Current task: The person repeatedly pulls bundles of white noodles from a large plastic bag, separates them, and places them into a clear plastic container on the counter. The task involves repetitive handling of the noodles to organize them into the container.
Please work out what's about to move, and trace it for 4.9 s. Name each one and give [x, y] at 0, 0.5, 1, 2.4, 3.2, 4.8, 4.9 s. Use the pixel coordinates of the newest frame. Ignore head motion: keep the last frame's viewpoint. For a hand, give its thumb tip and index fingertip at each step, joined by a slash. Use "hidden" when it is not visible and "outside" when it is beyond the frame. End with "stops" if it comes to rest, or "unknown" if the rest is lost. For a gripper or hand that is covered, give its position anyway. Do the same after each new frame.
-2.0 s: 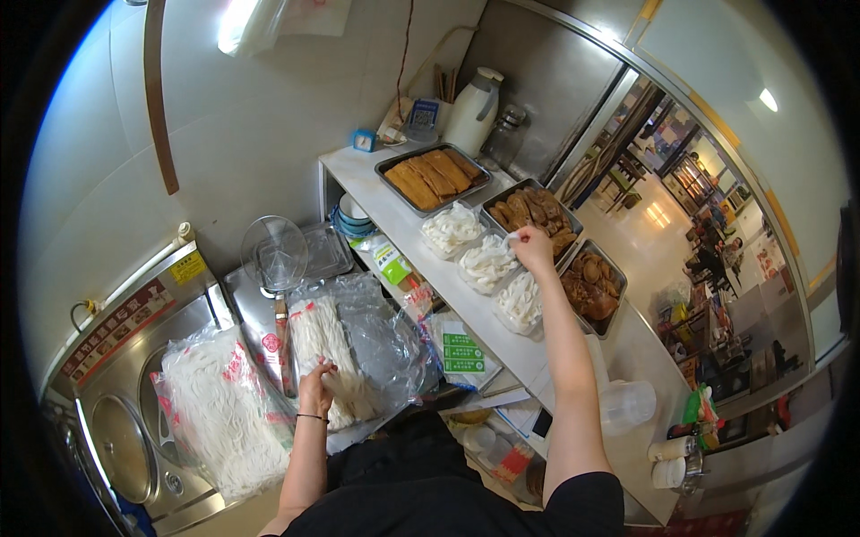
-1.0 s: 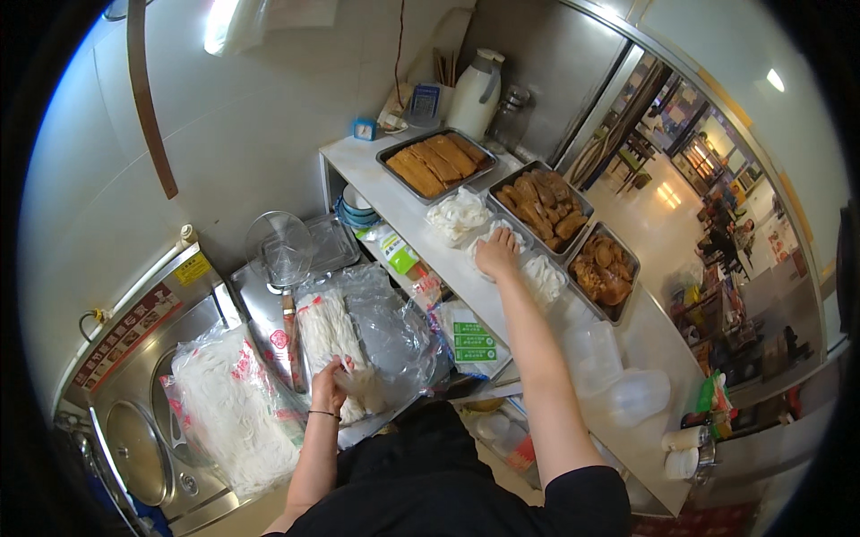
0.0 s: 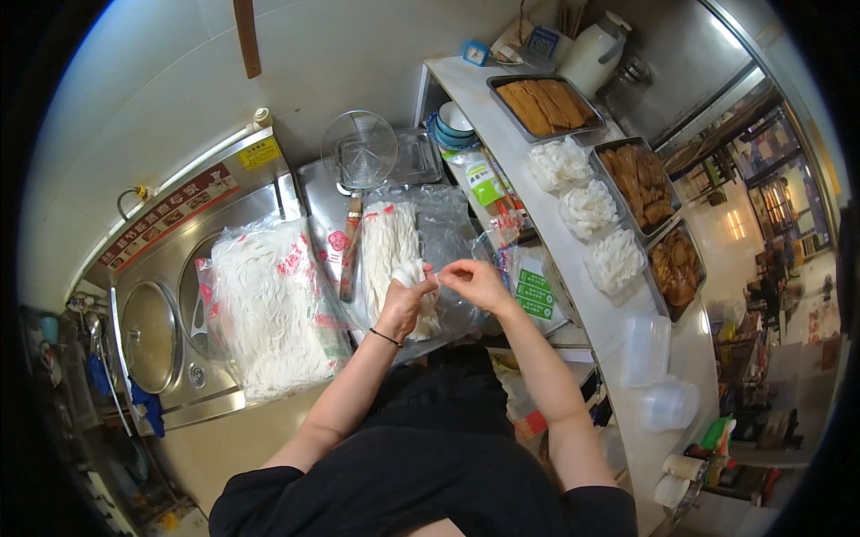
handful of white noodles: [417, 287] [417, 285] [403, 308] [427, 311] [442, 280] [415, 304] [415, 302]
white noodle strands: hidden [437, 277] [498, 233] hidden hidden hidden hidden
white noodle strands: hidden hidden hidden hidden [464, 266] [612, 192] [611, 190]
left hand: [433, 282]/[429, 269] [438, 282]/[433, 271] [400, 287]/[398, 279] [422, 283]/[427, 277] [461, 288]/[461, 275] [423, 296]/[424, 294] [423, 296]/[424, 294]
right hand: [443, 278]/[443, 275] [454, 273]/[448, 264] [558, 203]/[556, 196] [442, 282]/[446, 286] [475, 259]/[475, 259] [628, 179]/[627, 184] [627, 179]/[626, 183]

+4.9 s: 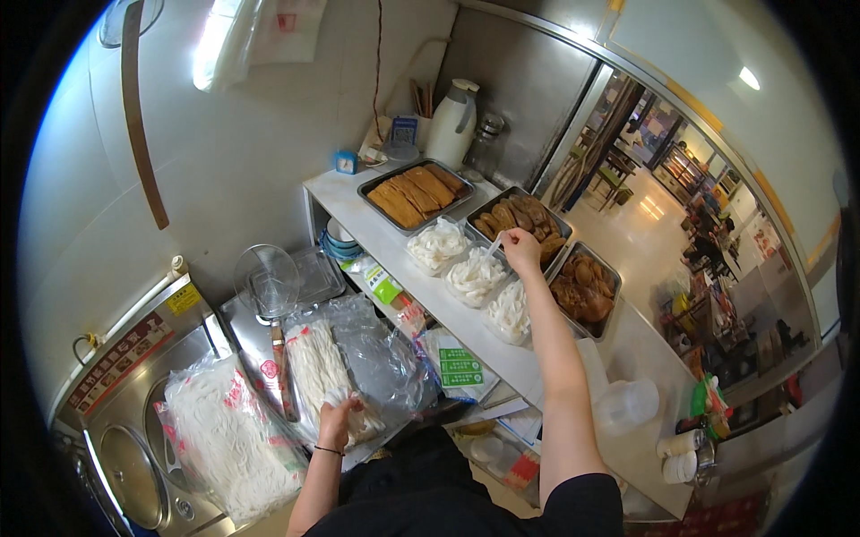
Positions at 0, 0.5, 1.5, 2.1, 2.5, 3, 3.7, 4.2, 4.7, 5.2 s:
white noodle strands: hidden hidden hidden hidden hidden hidden hidden [368, 370] [473, 264] [505, 240]
left hand: [354, 400]/[355, 397] [349, 398]/[350, 395] [355, 397]/[357, 396] [355, 399]/[356, 391] [348, 402]/[347, 396] [346, 395]/[347, 392] [349, 396]/[350, 387] [338, 391]/[339, 387] [335, 396]/[337, 392] [334, 399]/[337, 394]
right hand: [504, 234]/[505, 237] [505, 259]/[505, 262] [459, 265]/[478, 249] [456, 249]/[464, 235] [421, 242]/[440, 225] [425, 244]/[446, 227] [370, 359]/[354, 340] [379, 363]/[374, 358] [490, 249]/[479, 245] [525, 220]/[518, 217]

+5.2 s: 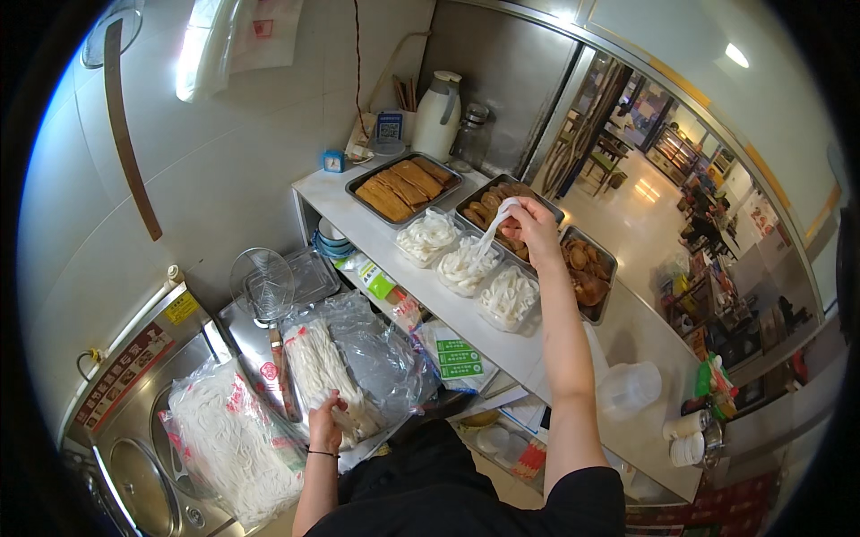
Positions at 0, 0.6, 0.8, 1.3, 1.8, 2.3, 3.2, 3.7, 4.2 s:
white noodle strands: [493, 227] [484, 232] [479, 234] [478, 244] [487, 258] hidden hidden hidden hidden
right hand: [512, 206]/[505, 203] [496, 215]/[492, 215] [490, 218]/[487, 218] [489, 238]/[490, 233] [495, 254]/[499, 241] [446, 257]/[466, 242] [462, 247]/[475, 236] [563, 362]/[597, 333] [591, 375]/[624, 356]

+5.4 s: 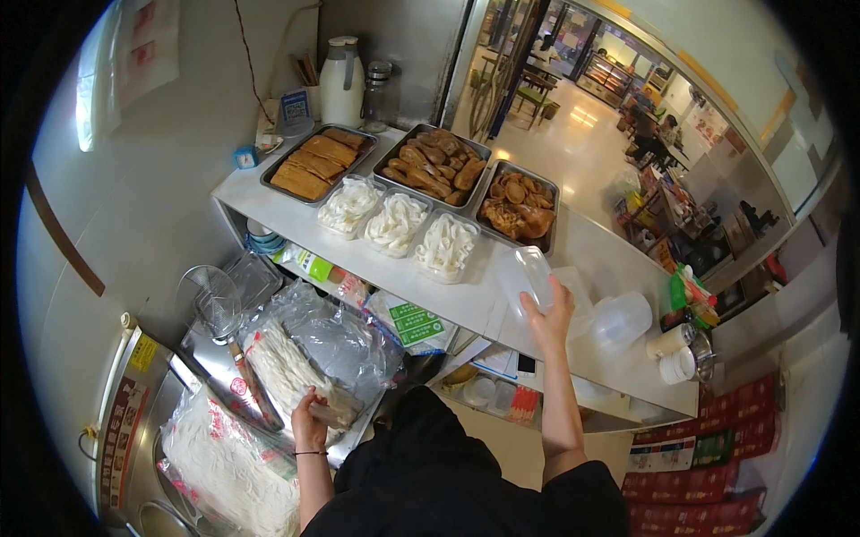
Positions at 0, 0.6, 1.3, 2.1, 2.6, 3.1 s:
clear rectangular plastic container: [529, 281] [545, 275] [497, 290] [504, 285] stops
right hand: [526, 295]/[554, 276] [556, 295]/[557, 283] [536, 304]/[487, 317] [530, 317]/[541, 311] [409, 273]/[423, 238] [424, 263]/[443, 249]

